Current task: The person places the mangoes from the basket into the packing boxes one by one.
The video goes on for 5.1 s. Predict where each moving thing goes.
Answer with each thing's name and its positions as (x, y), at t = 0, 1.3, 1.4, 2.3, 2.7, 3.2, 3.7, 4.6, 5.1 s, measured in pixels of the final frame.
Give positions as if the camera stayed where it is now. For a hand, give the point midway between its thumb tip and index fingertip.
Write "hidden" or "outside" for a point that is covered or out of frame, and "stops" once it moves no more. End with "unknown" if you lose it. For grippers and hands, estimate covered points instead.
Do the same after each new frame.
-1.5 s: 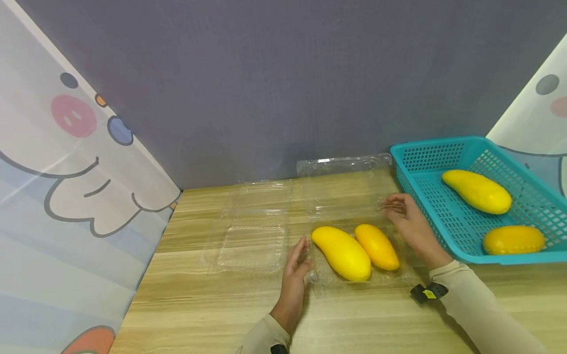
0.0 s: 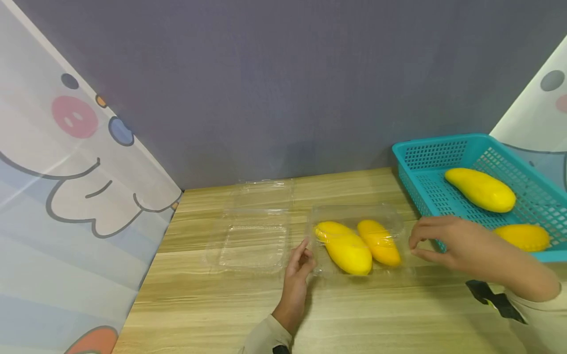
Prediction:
clear plastic clamshell box: (359, 242) (355, 230) (355, 230) (355, 231) (353, 228) stops
right hand: (420, 259) (406, 255) (405, 256) (405, 262) (403, 255) stops

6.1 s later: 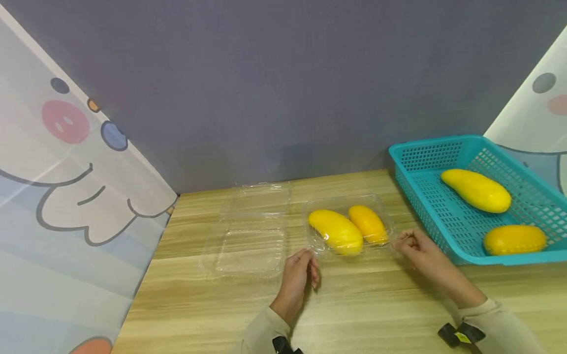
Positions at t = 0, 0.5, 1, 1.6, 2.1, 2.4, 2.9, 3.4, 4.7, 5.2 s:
clear plastic clamshell box: (351, 227) (350, 228) (349, 228) (349, 229) (349, 228) (349, 228) (349, 226) (350, 215) (348, 187) (349, 186)
clear plastic clamshell box: (254, 231) (254, 231) (254, 231) (254, 231) (254, 231) (254, 231) (255, 232) (256, 233) (282, 243) (287, 243)
left hand: (315, 263) (316, 263) (314, 263) (279, 269) (193, 244) (182, 243) (198, 245) (204, 247) (235, 264) (243, 267)
right hand: (400, 246) (364, 245) (357, 252) (355, 253) (355, 250) (355, 250) (355, 247) (355, 233) (359, 200) (360, 199)

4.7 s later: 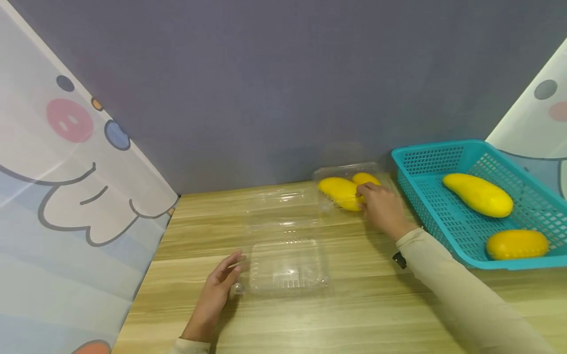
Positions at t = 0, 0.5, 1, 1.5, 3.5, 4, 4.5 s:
clear plastic clamshell box: (285, 245) (291, 245) (293, 244) (292, 244) (293, 241) (293, 240) (294, 236)
left hand: (237, 265) (246, 268) stops
right hand: (362, 202) (363, 201) (374, 207) (436, 169) unknown

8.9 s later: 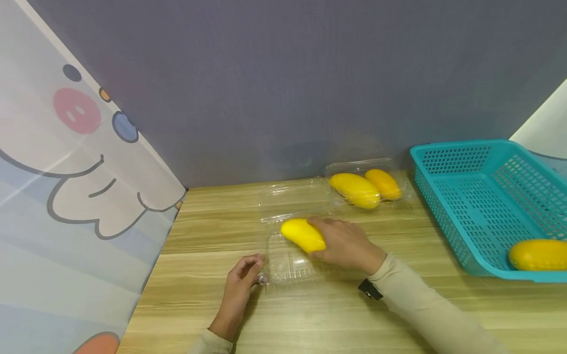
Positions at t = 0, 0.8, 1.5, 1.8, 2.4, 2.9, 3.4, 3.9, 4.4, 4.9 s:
long yellow mango: (307, 238) (305, 247) (303, 247) (302, 247) (295, 248) stops
right hand: (310, 242) (309, 247) (310, 253) (307, 254) (299, 257) (294, 258) (293, 257) (305, 249) (345, 238) (394, 222)

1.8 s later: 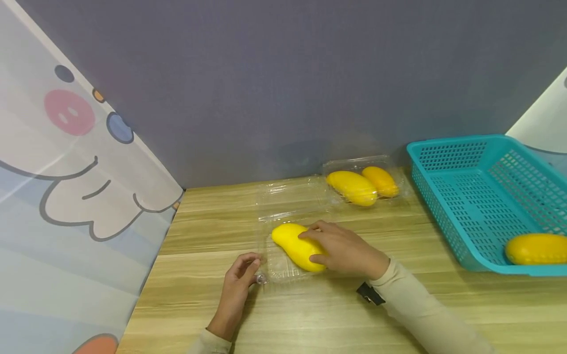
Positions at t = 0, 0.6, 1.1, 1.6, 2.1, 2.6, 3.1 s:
long yellow mango: (299, 246) (293, 247) stops
right hand: (304, 253) (297, 256) (291, 257) (291, 256) (302, 248) (342, 236) (391, 219)

